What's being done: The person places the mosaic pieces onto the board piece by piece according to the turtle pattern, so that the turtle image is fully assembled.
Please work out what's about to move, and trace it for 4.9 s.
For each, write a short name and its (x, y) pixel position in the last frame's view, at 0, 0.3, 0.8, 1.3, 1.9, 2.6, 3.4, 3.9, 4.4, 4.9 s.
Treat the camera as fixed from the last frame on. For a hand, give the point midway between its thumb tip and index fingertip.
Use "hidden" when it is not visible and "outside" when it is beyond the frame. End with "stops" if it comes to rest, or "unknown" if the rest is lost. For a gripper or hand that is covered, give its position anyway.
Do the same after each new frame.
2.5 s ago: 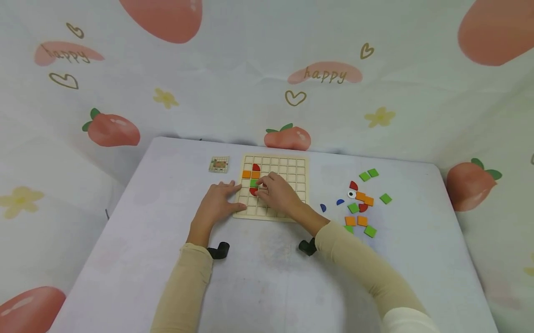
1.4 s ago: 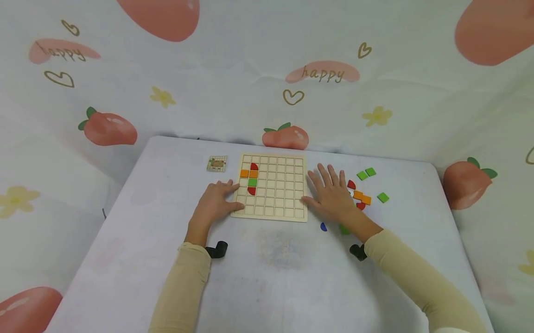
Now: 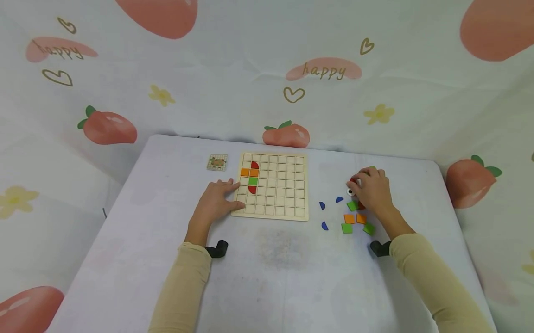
red quarter-circle tile: (354, 180) (353, 179) (340, 172) (314, 171) (287, 168) (262, 172) stops
right hand: (351, 183) (349, 182) (332, 173) (310, 171) (283, 169) (258, 173) (259, 174) (260, 175) (261, 176) (276, 170)

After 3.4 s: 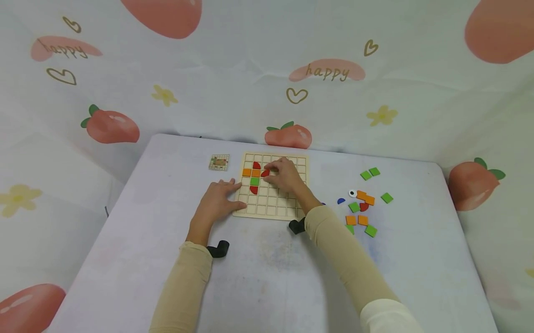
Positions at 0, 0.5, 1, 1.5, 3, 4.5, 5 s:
green square tile: (366, 175) (366, 175) (366, 175) (366, 175) hidden (339, 174) (308, 174)
right hand: (261, 174) (262, 175) (263, 176) (278, 171) (350, 173) (339, 176) (306, 176)

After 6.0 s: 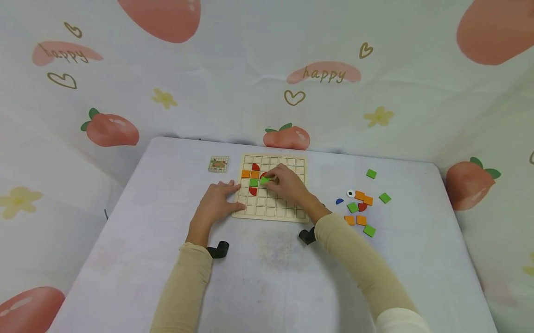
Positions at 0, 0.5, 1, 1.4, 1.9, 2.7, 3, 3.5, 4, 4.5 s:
right hand: (262, 182) (261, 185) (261, 185) (266, 181) (285, 173) (338, 173) (354, 173) (373, 174) (372, 174) (366, 173)

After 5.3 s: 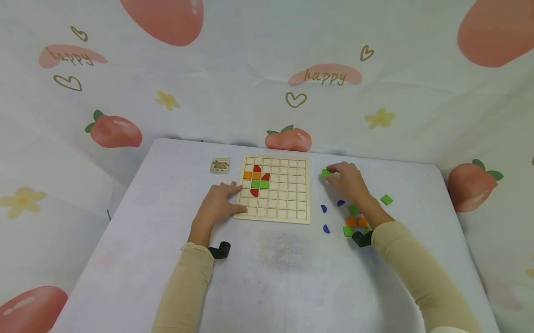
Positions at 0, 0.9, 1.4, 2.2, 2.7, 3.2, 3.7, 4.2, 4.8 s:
green square tile: (326, 173) (286, 173) (275, 175) stops
right hand: (325, 174) (282, 174) (271, 176) (271, 177) (271, 178) (276, 177) (294, 176) (320, 181) (347, 188)

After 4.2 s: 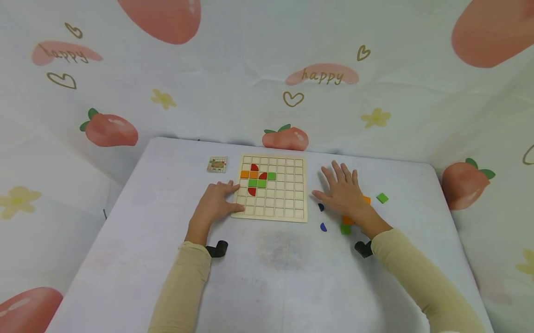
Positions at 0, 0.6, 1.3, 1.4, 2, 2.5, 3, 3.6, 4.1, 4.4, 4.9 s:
white round eye tile: (348, 193) (348, 193) (349, 192) (348, 191) (332, 180) (308, 173) (286, 169) (264, 165) (247, 162) stops
right hand: (317, 180) (344, 186) (348, 194) (347, 192) (330, 181) (305, 175) (282, 171) (260, 166) (242, 164) stops

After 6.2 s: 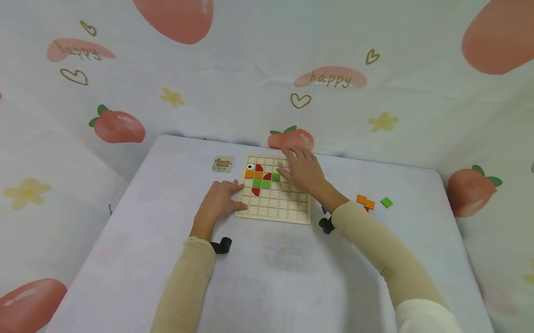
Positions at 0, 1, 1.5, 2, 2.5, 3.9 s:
orange square tile: (361, 199) hidden hidden (360, 198) (360, 197) (290, 179)
right hand: (279, 160) (325, 176) (348, 184) (359, 197) (361, 198) (287, 181)

